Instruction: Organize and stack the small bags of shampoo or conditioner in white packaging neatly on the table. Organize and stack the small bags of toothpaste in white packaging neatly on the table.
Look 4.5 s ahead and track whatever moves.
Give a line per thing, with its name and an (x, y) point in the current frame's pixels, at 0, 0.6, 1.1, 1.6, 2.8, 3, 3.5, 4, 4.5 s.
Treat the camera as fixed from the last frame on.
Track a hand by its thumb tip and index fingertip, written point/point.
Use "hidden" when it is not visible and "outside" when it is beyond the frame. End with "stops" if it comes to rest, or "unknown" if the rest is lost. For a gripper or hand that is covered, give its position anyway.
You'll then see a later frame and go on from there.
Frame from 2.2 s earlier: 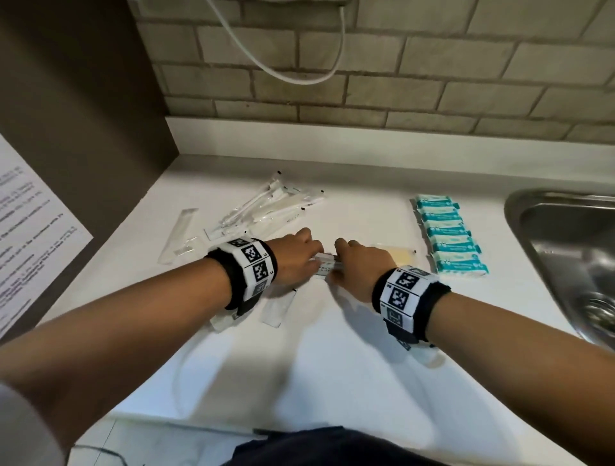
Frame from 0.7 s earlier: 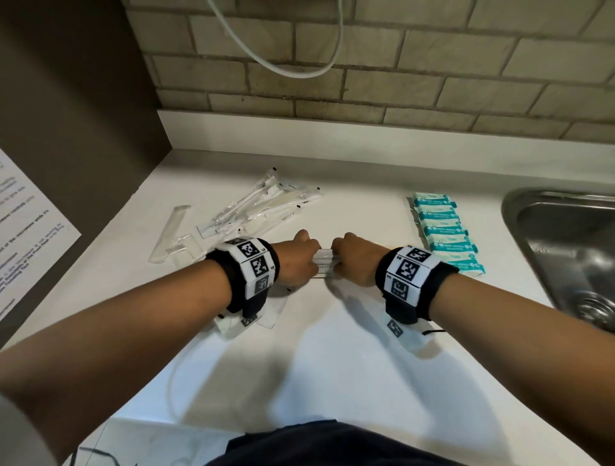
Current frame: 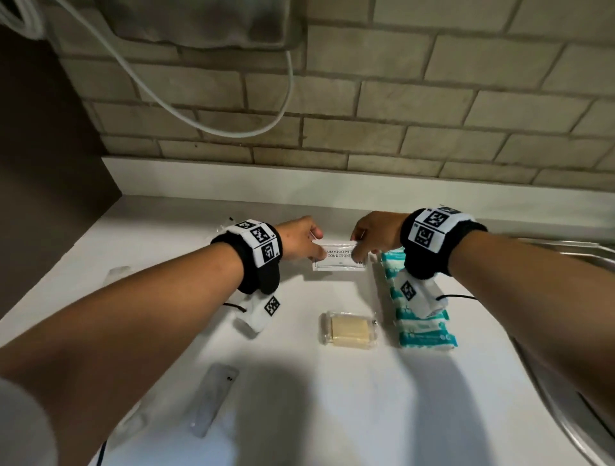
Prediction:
bunch of white toothpaste sachets: hidden hidden hidden hidden hidden (242, 238) (194, 247) (105, 257) (68, 289)
left hand: (327, 254)/(320, 237) (337, 251)/(330, 241) (337, 249)/(330, 244) (286, 232)/(287, 227) (233, 260)/(239, 249) (231, 234)/(233, 231) (171, 222)/(186, 231) (94, 252)/(102, 241) (49, 286)/(68, 271)
right hand: (353, 260)/(355, 248) (357, 258)/(367, 258) (354, 252)/(360, 248) (304, 263)/(300, 253) (241, 294)/(237, 293) (230, 286)/(234, 270) (203, 263)/(212, 245) (165, 353)/(165, 342) (145, 333)/(153, 332)

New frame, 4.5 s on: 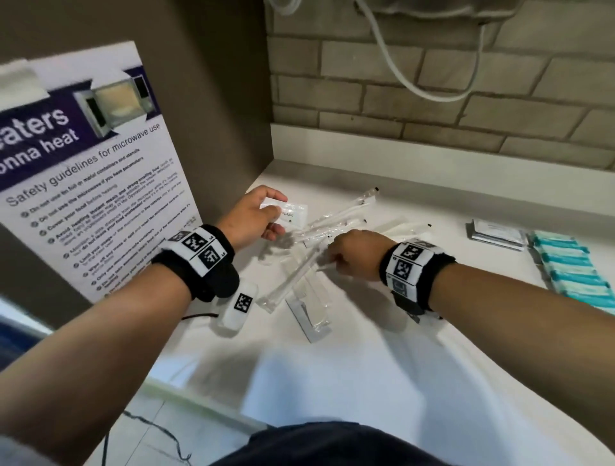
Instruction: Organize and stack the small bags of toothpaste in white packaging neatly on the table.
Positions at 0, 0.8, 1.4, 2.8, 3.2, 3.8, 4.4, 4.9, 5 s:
bunch of white toothpaste sachets: (285, 213) (301, 233) (280, 237) (281, 204) (276, 190) (285, 204) (422, 301) (433, 334) (431, 337)
white toothpaste sachet: (309, 317) (309, 317) (309, 317) (292, 205) hidden hidden hidden hidden hidden
white toothpaste sachet: hidden hidden hidden hidden (300, 241) (320, 217) (432, 304) hidden hidden
left hand: (276, 208)/(286, 200) (307, 230)/(302, 227) (272, 230)/(275, 219) (274, 205)/(278, 193) (272, 192)/(275, 180) (272, 207)/(285, 195) (410, 299)/(424, 286) (403, 336)/(405, 325) (404, 338)/(407, 327)
right hand: (331, 262)/(330, 264) (318, 228)/(320, 221) (334, 273)/(328, 268) (309, 208)/(323, 235) (318, 236)/(325, 237) (327, 224)/(334, 218) (414, 316)/(414, 282) (433, 336)/(431, 321) (429, 343)/(428, 323)

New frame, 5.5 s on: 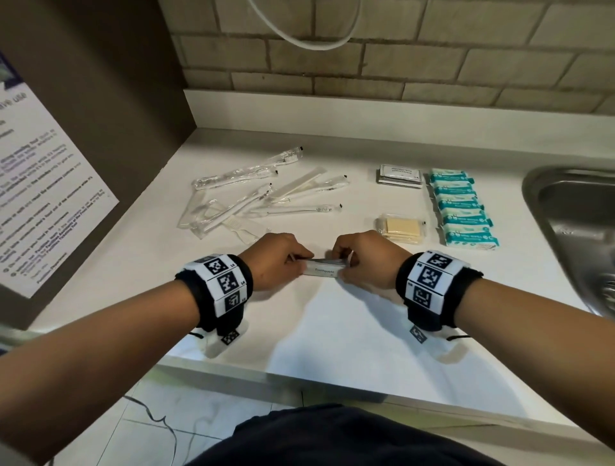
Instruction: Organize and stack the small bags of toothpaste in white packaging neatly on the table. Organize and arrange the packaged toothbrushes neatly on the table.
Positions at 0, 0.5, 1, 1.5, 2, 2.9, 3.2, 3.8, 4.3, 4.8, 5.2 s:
bunch of white toothpaste sachets: (323, 268) (321, 268) (352, 213) (402, 188) (399, 200) (402, 195) stops
toothbrush in clear wrapper: (270, 163) (270, 163) (270, 163) (270, 163) (270, 163) (271, 158) (271, 156) (267, 127) (307, 198) (312, 184) (312, 184)
toothbrush in clear wrapper: (312, 189) (312, 189) (312, 189) (312, 189) (312, 189) (312, 189) (312, 189) (295, 207) (347, 203) (340, 198) hidden
toothbrush in clear wrapper: (295, 209) (295, 209) (295, 209) (295, 209) (295, 209) (295, 209) (295, 209) (319, 209) (340, 208) hidden hidden
comb in clear wrapper: (297, 184) (297, 184) (297, 184) (297, 184) (297, 184) (297, 184) (297, 184) (297, 184) (292, 189) (287, 194) (284, 197)
left hand: (305, 264)/(313, 255) (301, 264)/(311, 262) (336, 209)/(331, 194) (390, 184)/(384, 170) (384, 197)/(381, 184) (302, 140)/(301, 138) (277, 159)/(266, 152) (270, 135)/(269, 140) (316, 201)/(314, 206) (312, 187)/(311, 182) (258, 206)/(249, 196)
right hand: (342, 271)/(333, 261) (340, 268)/(334, 266) (380, 222)/(378, 210) (425, 194)/(422, 183) (420, 203)/(414, 202) (341, 176)/(344, 169) (310, 207)/(304, 184) (321, 184)/(310, 186) (349, 176)/(336, 185) (344, 184)/(330, 180) (297, 183)/(280, 174)

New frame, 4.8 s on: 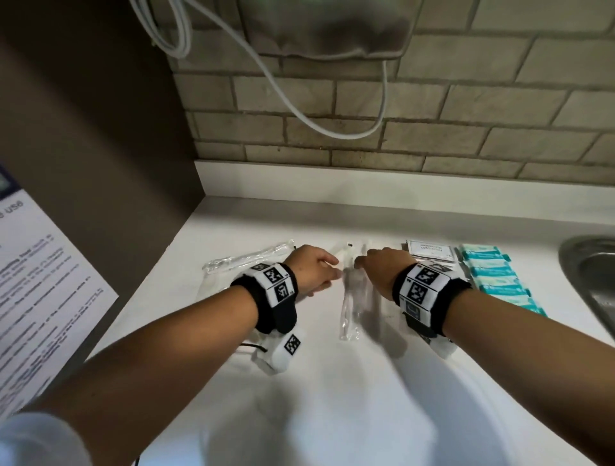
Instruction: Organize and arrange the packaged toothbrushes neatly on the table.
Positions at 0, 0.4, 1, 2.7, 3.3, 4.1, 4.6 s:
toothbrush in clear wrapper: (248, 258) (248, 258) (245, 251) (177, 243) (290, 282) (297, 284) (312, 287)
toothbrush in clear wrapper: (258, 292) (256, 292) (253, 256) (187, 240) (298, 287) (334, 272) (344, 273)
toothbrush in clear wrapper: (370, 283) hidden hidden hidden (367, 266) stops
comb in clear wrapper: hidden (266, 325) (266, 325) (246, 267) stops
comb in clear wrapper: (307, 276) (305, 279) (289, 294) hidden hidden hidden (270, 258)
left hand: (341, 275)/(338, 267) (279, 297)/(267, 282) (255, 266)/(248, 257) (186, 252)/(190, 249) (304, 269)/(296, 274) (310, 269)/(292, 254) (318, 304)/(307, 289)
right hand: (376, 272)/(357, 264) (324, 271)/(302, 258) (299, 280)/(287, 283) (224, 283)/(238, 277) (336, 295)/(337, 265) (319, 297)/(325, 284) (331, 296)/(342, 271)

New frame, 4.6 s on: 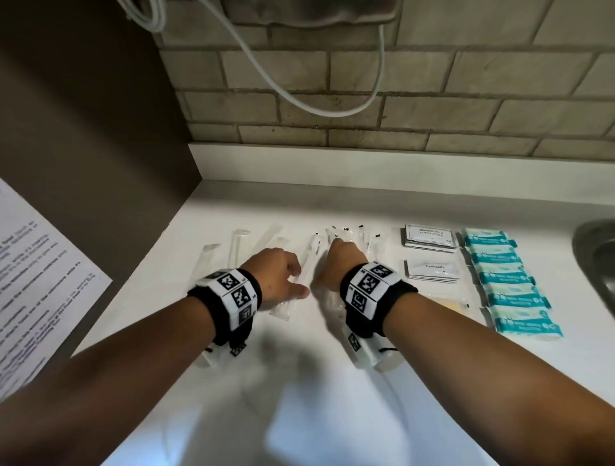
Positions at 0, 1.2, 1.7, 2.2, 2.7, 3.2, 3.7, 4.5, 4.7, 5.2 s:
toothbrush in clear wrapper: (346, 269) (346, 269) (346, 269) (346, 269) (346, 269) (346, 269) (346, 269) (346, 269) (339, 269) (324, 268)
toothbrush in clear wrapper: (300, 274) hidden (287, 247) stops
toothbrush in clear wrapper: (332, 259) hidden (320, 255) (320, 255) (320, 255) (320, 255) (320, 255) (297, 273) stops
toothbrush in clear wrapper: (362, 242) (362, 242) (328, 277) (350, 281) (361, 287) (361, 288) (352, 261) stops
toothbrush in clear wrapper: (376, 250) hidden (375, 263) (378, 272) (385, 272) (385, 272) (383, 263) stops
left hand: (308, 290)/(298, 275) (335, 282)/(332, 258) (332, 307)/(337, 272) (359, 311)/(356, 273) (366, 322)/(364, 283) (370, 322)/(364, 283) (359, 306)/(356, 269) (308, 318)/(307, 284) (307, 321)/(307, 293) (309, 316)/(309, 280)
right hand: (322, 282)/(335, 257) (352, 280)/(349, 259) (358, 310)/(364, 284) (366, 316)/(375, 278) (368, 319)/(382, 292) (370, 319)/(381, 292) (361, 311)/(369, 284) (316, 306)/(320, 275) (291, 313)/(309, 267) (302, 313)/(327, 276)

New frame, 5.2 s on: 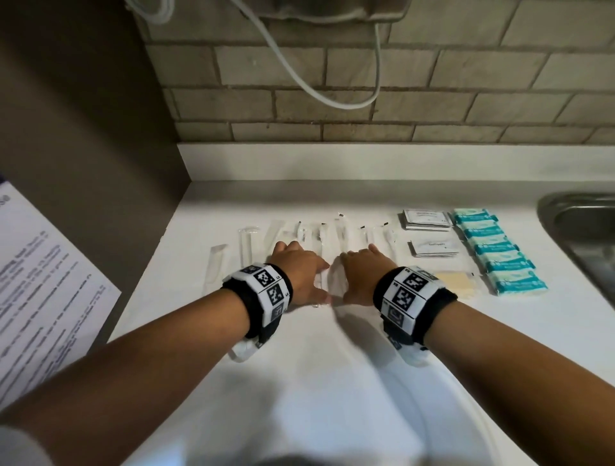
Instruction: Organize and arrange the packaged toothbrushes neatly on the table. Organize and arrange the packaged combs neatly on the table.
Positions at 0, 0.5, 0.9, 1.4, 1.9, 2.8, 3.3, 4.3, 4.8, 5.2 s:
toothbrush in clear wrapper: (300, 235) (300, 235) (300, 235) (295, 264) (305, 271) (301, 241) (301, 241) (301, 241) hidden hidden
toothbrush in clear wrapper: (320, 264) (331, 270) (332, 271) (330, 266) (328, 265) (328, 245) (328, 245) (328, 245) (328, 245) hidden
comb in clear wrapper: (214, 268) (214, 268) (214, 268) (214, 268) (214, 268) (212, 280) (196, 269) (190, 257) stops
comb in clear wrapper: (249, 247) (249, 247) (249, 247) (249, 247) (249, 247) (249, 255) (249, 249) (213, 254) (214, 251) (214, 249)
comb in clear wrapper: (273, 235) (273, 235) (273, 235) (273, 235) (273, 235) hidden hidden (253, 253) (275, 236) (281, 240)
comb in clear wrapper: hidden hidden hidden hidden hidden hidden hidden (119, 305) (119, 305) (135, 306)
left hand: (338, 301)/(326, 270) (352, 306)/(333, 277) (352, 306)/(336, 271) (302, 284)/(305, 262) (319, 294)/(308, 270) (225, 281)/(206, 270) (204, 279)/(195, 264) (232, 291)/(235, 265) (230, 282)/(233, 261) (258, 281)/(254, 267)
right hand: (328, 300)/(343, 263) (337, 307)/(349, 270) (343, 303)/(347, 251) (325, 305)/(326, 280) (325, 303)/(328, 275) (246, 275)/(265, 263) (244, 269)/(261, 257) (248, 267)/(266, 249) (277, 255)/(283, 236) (282, 247)/(289, 233)

